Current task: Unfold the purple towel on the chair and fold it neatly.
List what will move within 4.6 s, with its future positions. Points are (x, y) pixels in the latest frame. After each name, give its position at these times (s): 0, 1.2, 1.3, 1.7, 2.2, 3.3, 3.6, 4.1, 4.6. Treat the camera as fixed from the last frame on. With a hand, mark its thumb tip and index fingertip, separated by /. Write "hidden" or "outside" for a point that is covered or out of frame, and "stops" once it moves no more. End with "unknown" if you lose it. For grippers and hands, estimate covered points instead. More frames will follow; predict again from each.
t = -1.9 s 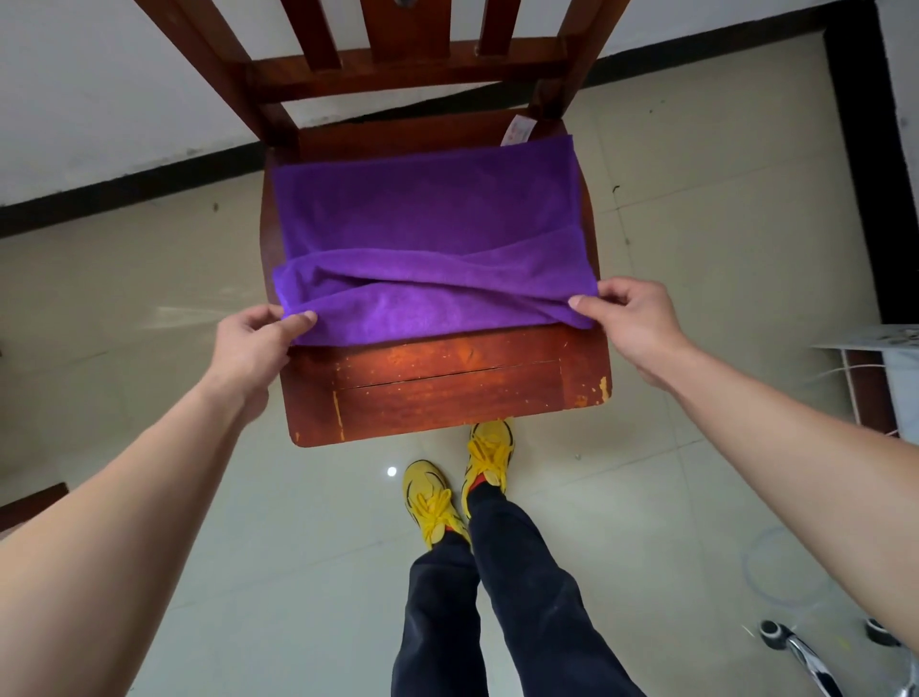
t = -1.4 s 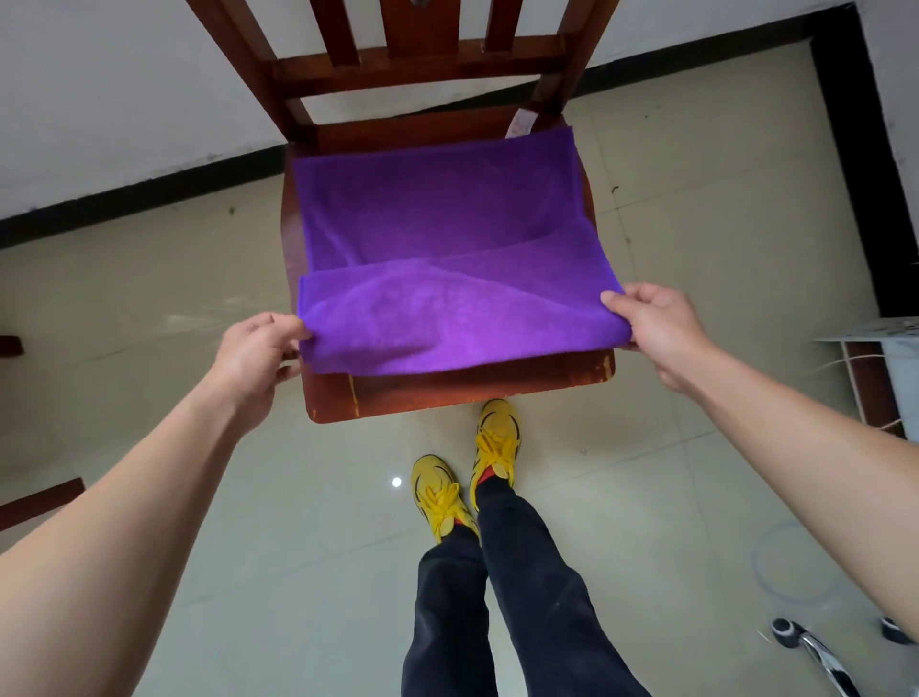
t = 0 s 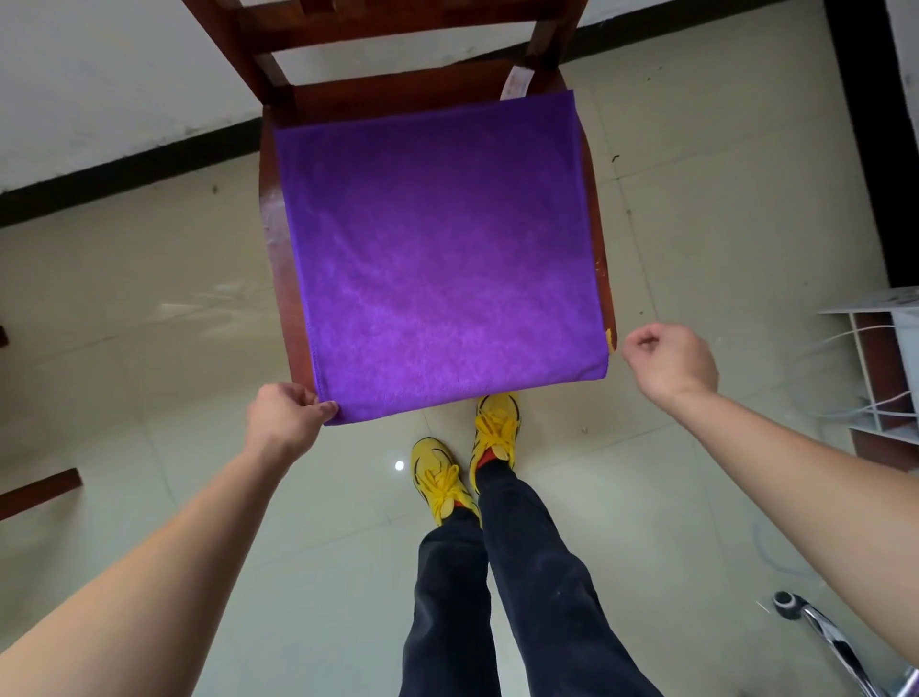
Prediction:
purple towel: (442, 256) (454, 303) (457, 293) (449, 241) (446, 229) (448, 221) (445, 218) (473, 197) (379, 209)
left hand: (331, 404)/(313, 418) (337, 443)/(318, 453) (317, 421)/(289, 424) (306, 266)/(298, 257) (299, 185)/(294, 196) (348, 260)/(342, 253) (420, 213)/(401, 167) (359, 252)/(349, 240) (265, 280)/(268, 274)
right hand: (632, 344)/(629, 354) (611, 394)/(634, 398) (628, 366)/(655, 368) (618, 233)/(618, 214) (570, 136)/(574, 143) (601, 217)/(612, 228) (545, 195)/(577, 206) (560, 167)/(571, 138) (338, 214)/(358, 181)

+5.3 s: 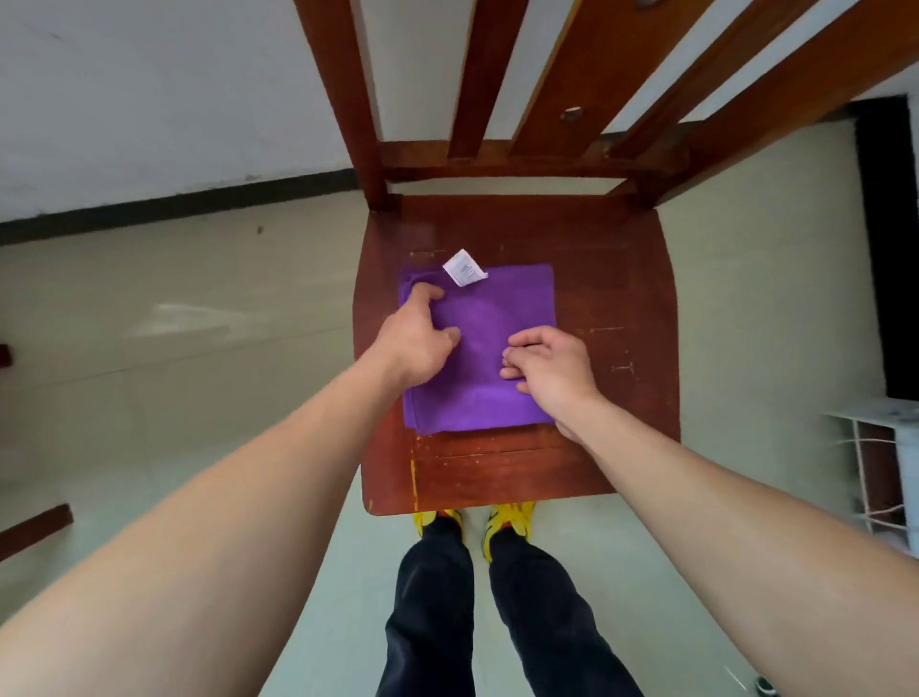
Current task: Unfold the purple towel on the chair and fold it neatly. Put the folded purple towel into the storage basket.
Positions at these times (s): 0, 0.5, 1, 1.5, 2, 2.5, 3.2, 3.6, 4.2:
purple towel: (478, 348) (485, 350) (529, 354) (519, 365) (506, 409) (715, 644) hidden hidden hidden
left hand: (450, 332)/(440, 298) (467, 332)/(484, 320) (550, 261)/(509, 278) (465, 330)/(491, 261) (459, 376)/(481, 355) (623, 624)/(639, 588) unknown
right hand: (507, 354)/(509, 346) (503, 399)/(530, 407) (575, 413)/(574, 387) (541, 447)/(532, 426) (530, 435)/(546, 390) outside/(761, 618) outside unknown

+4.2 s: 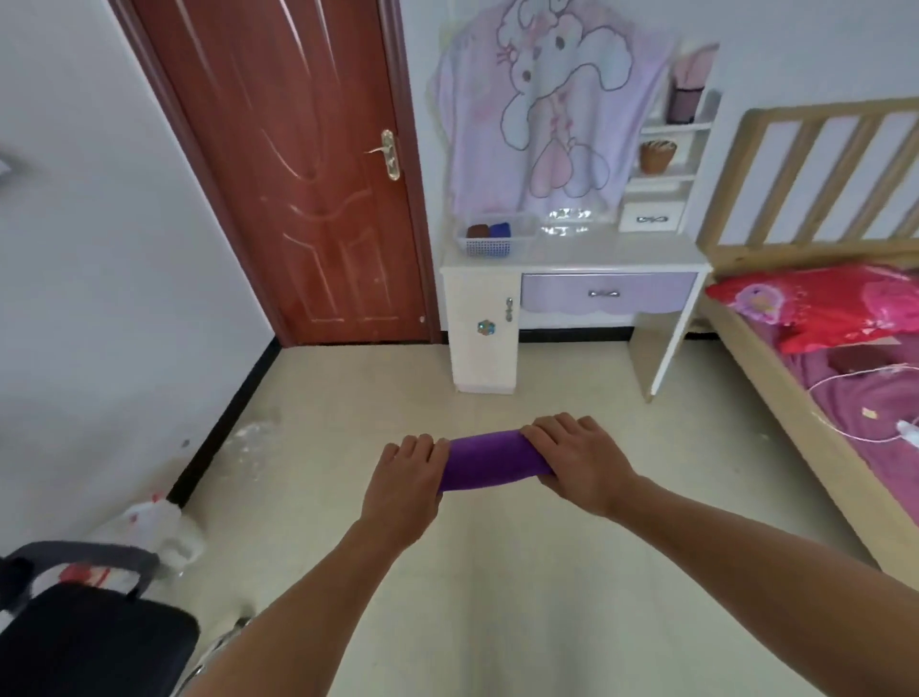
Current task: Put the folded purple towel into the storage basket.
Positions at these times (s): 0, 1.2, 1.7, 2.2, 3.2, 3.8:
purple towel: (494, 460) (530, 215) (530, 202) (524, 221) stops
left hand: (426, 506)/(433, 465) (511, 233)/(512, 219) (524, 218)/(516, 212) (526, 231)/(517, 231) (516, 230)/(517, 237) (462, 236)/(454, 225)
right hand: (541, 479)/(529, 440) (549, 217)/(543, 203) (541, 193)/(535, 183) (524, 212)/(521, 212) (526, 220)/(518, 222) (513, 232)/(514, 241)

